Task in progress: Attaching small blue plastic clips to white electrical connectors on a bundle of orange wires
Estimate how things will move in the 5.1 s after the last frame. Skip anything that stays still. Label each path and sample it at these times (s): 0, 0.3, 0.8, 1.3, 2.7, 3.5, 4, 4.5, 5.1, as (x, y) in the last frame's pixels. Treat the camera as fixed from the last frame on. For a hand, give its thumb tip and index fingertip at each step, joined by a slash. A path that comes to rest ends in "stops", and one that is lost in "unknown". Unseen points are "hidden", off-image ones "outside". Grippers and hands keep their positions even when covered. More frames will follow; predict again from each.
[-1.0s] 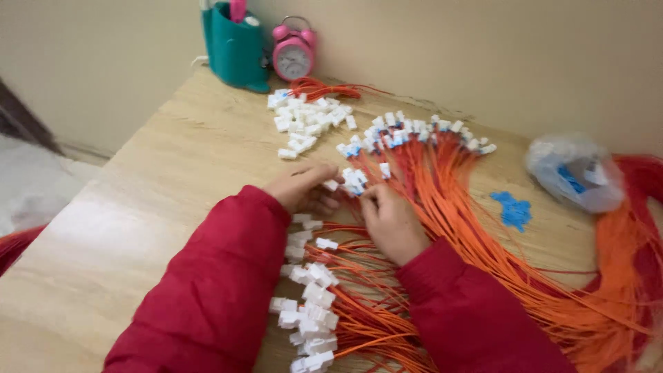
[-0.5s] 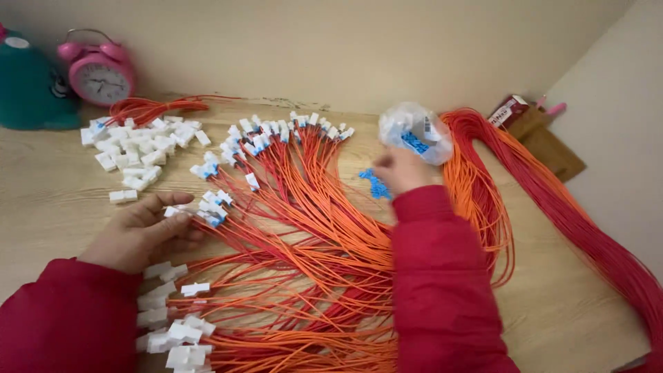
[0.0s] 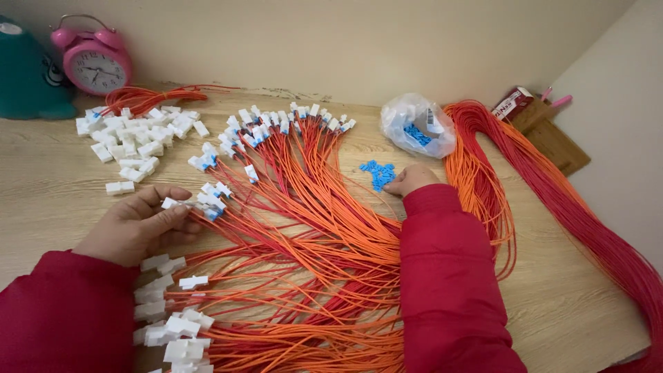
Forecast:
white connector on orange wires: (172, 204) (171, 204) (175, 202) (189, 204) (185, 204) (186, 205) (185, 203) hidden hidden
left hand: (183, 213)/(185, 200) (181, 212)/(185, 200) (187, 209)/(194, 194) (177, 195)/(192, 187) (176, 196)/(185, 190) (179, 198)/(187, 192) (182, 195)/(187, 187) (176, 188)/(179, 189) (190, 203)/(193, 192)
right hand: (384, 190)/(394, 193) (385, 187)/(392, 192) (384, 155)/(389, 145) (204, 210)/(198, 197) (184, 220)/(196, 205) (186, 212)/(197, 197) (178, 227)/(175, 219) (192, 255)/(201, 247) (203, 224)/(205, 217)

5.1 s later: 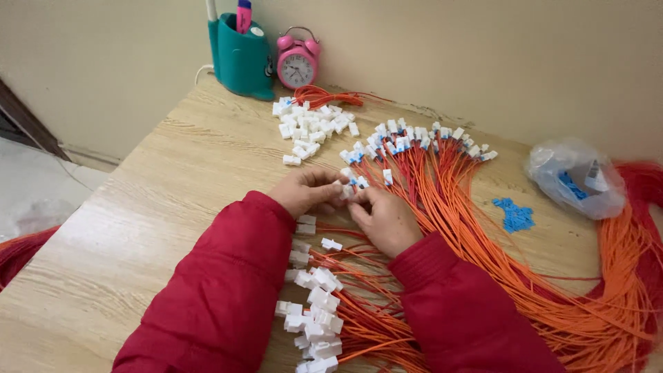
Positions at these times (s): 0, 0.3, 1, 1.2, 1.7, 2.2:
right hand: (354, 209)/(355, 204) (467, 183)/(466, 176) (512, 232)/(519, 234) (509, 230)/(517, 230) (521, 218)/(526, 226) (454, 194)/(450, 179)

